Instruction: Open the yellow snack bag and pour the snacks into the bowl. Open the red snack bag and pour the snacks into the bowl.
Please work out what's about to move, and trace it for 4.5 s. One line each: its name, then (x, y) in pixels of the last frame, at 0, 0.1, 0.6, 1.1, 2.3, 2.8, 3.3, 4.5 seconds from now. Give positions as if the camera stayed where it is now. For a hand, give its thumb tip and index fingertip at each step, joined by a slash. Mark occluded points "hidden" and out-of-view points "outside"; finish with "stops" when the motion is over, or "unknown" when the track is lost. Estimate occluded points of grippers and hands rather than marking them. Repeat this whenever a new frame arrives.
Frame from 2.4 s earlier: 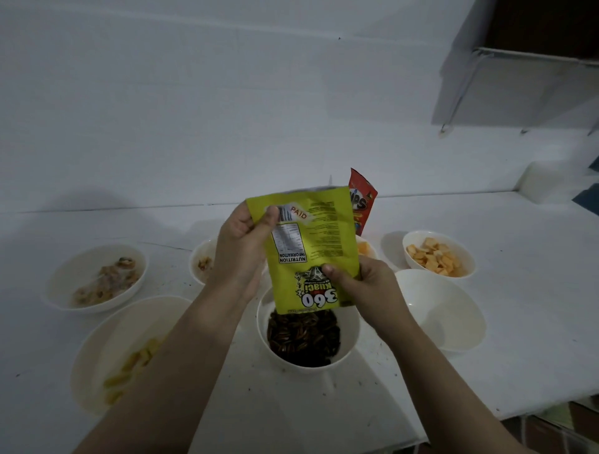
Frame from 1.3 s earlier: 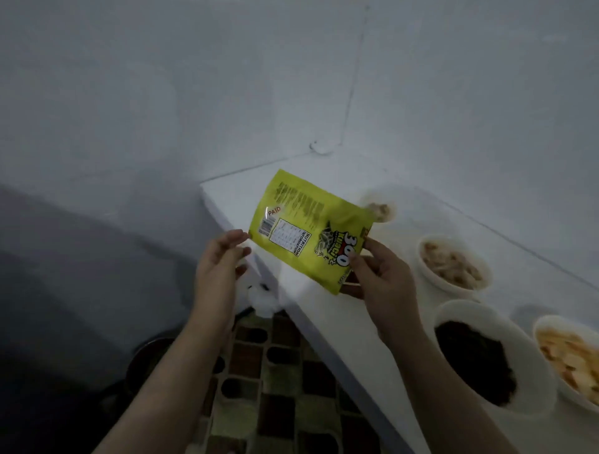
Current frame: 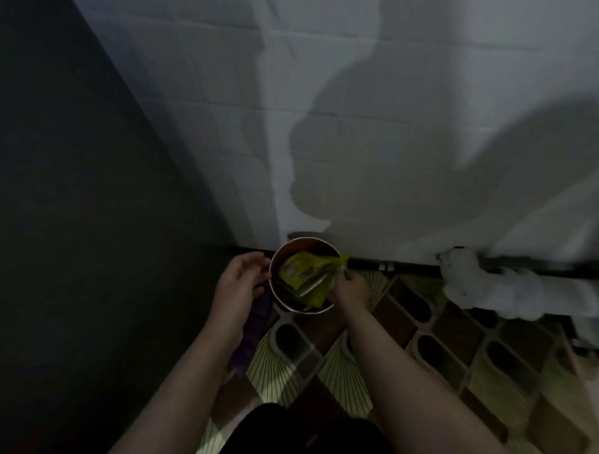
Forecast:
left hand: (255, 264)/(265, 252) (263, 256)/(276, 245) unknown
right hand: (335, 266)/(331, 278) (348, 259)/(336, 267) unknown

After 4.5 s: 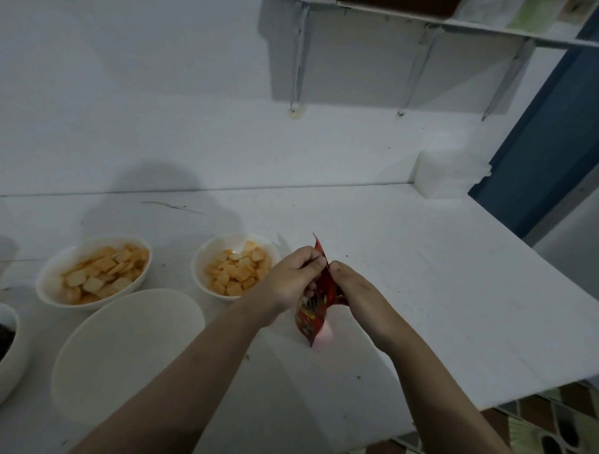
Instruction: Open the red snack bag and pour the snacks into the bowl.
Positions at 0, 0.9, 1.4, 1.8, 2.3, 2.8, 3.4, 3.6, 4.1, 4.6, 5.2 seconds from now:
red Nips candy bag: (316, 295) (315, 298) (314, 301) (321, 296) (335, 273) (307, 234) (154, 213) (93, 225) (48, 271) (78, 291) (73, 290)
left hand: (322, 259)/(325, 273) (322, 262)/(326, 277) (324, 275)/(315, 290) (321, 276)/(324, 293) (315, 262)/(317, 281) (275, 242)/(288, 245) (130, 219)/(147, 224) (51, 198)/(95, 213) outside/(27, 238) (10, 225)/(7, 263) (9, 222)/outside
right hand: (333, 261)/(311, 281) (329, 264)/(314, 286) (328, 282)/(331, 294) (338, 286)/(351, 296) (358, 256)/(370, 271) (346, 226)/(355, 249) (187, 191)/(197, 221) (125, 206)/(130, 229) (85, 228)/(81, 235) (148, 281)/(145, 288) (144, 287)/(139, 296)

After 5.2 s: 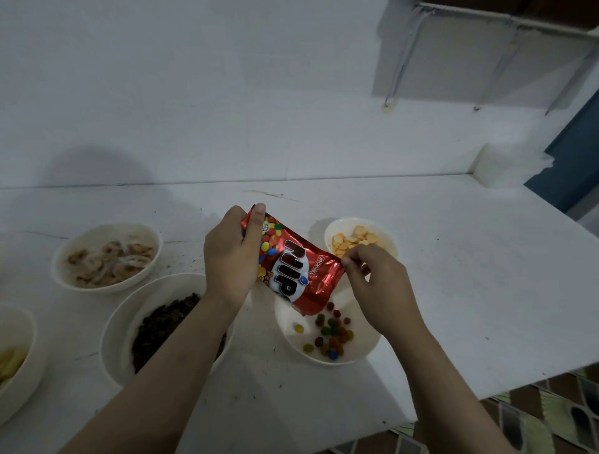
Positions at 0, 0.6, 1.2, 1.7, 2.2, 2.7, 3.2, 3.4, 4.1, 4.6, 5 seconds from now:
red Nips candy bag: (290, 261) (293, 260) (294, 263) (312, 266) (333, 265) (331, 275) (340, 267) (347, 263) (302, 185) outside hidden
left hand: (257, 204)/(247, 235) (264, 201)/(253, 226) (272, 203)/(258, 230) (290, 224)/(286, 238) (311, 240)/(314, 224) (315, 237)/(318, 227) (319, 277)/(324, 262) (323, 275)/(329, 258) (269, 208)/(270, 195) outside unknown
right hand: (345, 259)/(342, 266) (343, 258)/(341, 260) (344, 264)/(341, 266) (338, 256)/(321, 253) (378, 253)/(376, 228) (364, 245)/(357, 229) (383, 227)/(366, 232) (396, 223)/(378, 229) (353, 207)/(349, 194) (59, 328)/(38, 323) unknown

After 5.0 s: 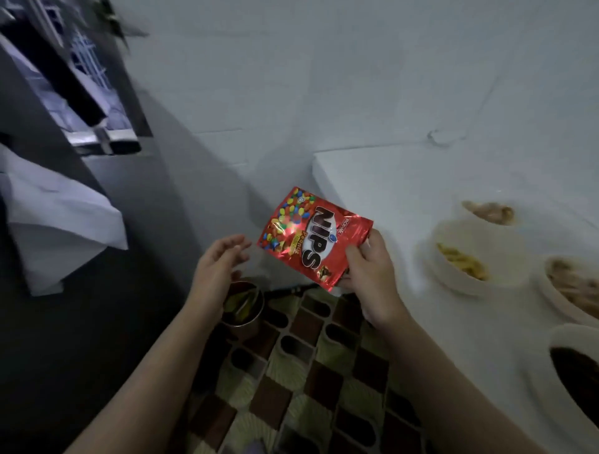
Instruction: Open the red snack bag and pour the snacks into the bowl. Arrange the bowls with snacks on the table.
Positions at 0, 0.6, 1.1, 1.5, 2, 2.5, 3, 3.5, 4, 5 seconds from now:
red Nips candy bag: (314, 237) (242, 276) (230, 296) hidden hidden hidden hidden hidden hidden hidden
small white bowl of wrapped snacks: (490, 210) (490, 210) (490, 210) (490, 210) (490, 210) (490, 210) (488, 204) (542, 212) (564, 213) (562, 219)
small white bowl of wrapped snacks: (573, 286) (573, 286) (573, 286) (573, 286) (573, 286) (573, 286) (593, 287) outside outside outside
left hand: (238, 246)/(247, 238) (196, 274)/(202, 268) (204, 291)/(208, 286) (239, 215)/(246, 214) (424, 162)/(438, 164) (569, 212)/(586, 213) (493, 232)/(504, 231) (529, 228)/(542, 235) (550, 229)/(566, 234) outside
right hand: (347, 240)/(348, 227) (253, 272)/(257, 268) (241, 284)/(250, 285) (273, 208)/(265, 215) (507, 166)/(480, 180) outside (543, 278)/(549, 280) outside outside outside

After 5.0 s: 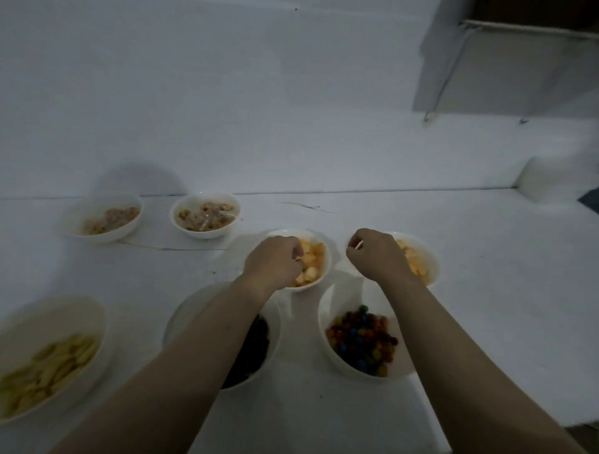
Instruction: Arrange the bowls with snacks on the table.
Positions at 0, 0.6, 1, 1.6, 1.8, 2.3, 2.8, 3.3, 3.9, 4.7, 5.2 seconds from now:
small white bowl of orange crackers: (295, 259) (288, 253) (292, 222) (297, 210) stops
small white bowl of orange crackers: (407, 259) (393, 254) (387, 229) (385, 211) stops
large white bowl of yellow stick snacks: (49, 358) (49, 358) (49, 358) (49, 358) (49, 358) (49, 358) (49, 358) (49, 358) (32, 353) (111, 269) (120, 262)
large white bowl of dark seeds: (227, 335) (227, 335) (227, 335) (227, 335) (227, 335) (219, 333) (236, 284) (271, 261) (259, 266) (244, 262) (240, 258)
large white bowl for colorful candy: (367, 330) (367, 330) (367, 330) (367, 330) (367, 330) (361, 334) (390, 290) (381, 261) stops
left hand: (301, 259)/(303, 252) (314, 274)/(320, 273) (307, 238)/(320, 234) (313, 227)/(317, 219) (314, 231)/(314, 226) (288, 278)/(258, 296) (269, 293)/(270, 298) (286, 284)/(286, 276) (116, 325)/(97, 337) (145, 287)/(154, 283) (151, 284)/(160, 284)
right hand: (354, 247)/(350, 249) (387, 265)/(374, 268) (387, 242)/(372, 242) (382, 223)/(372, 217) (373, 223)/(363, 220) (318, 279)/(318, 291) (351, 296)/(329, 284) (354, 277)/(342, 262) (222, 281)/(214, 276) (229, 280)/(229, 282) (230, 283)/(228, 282)

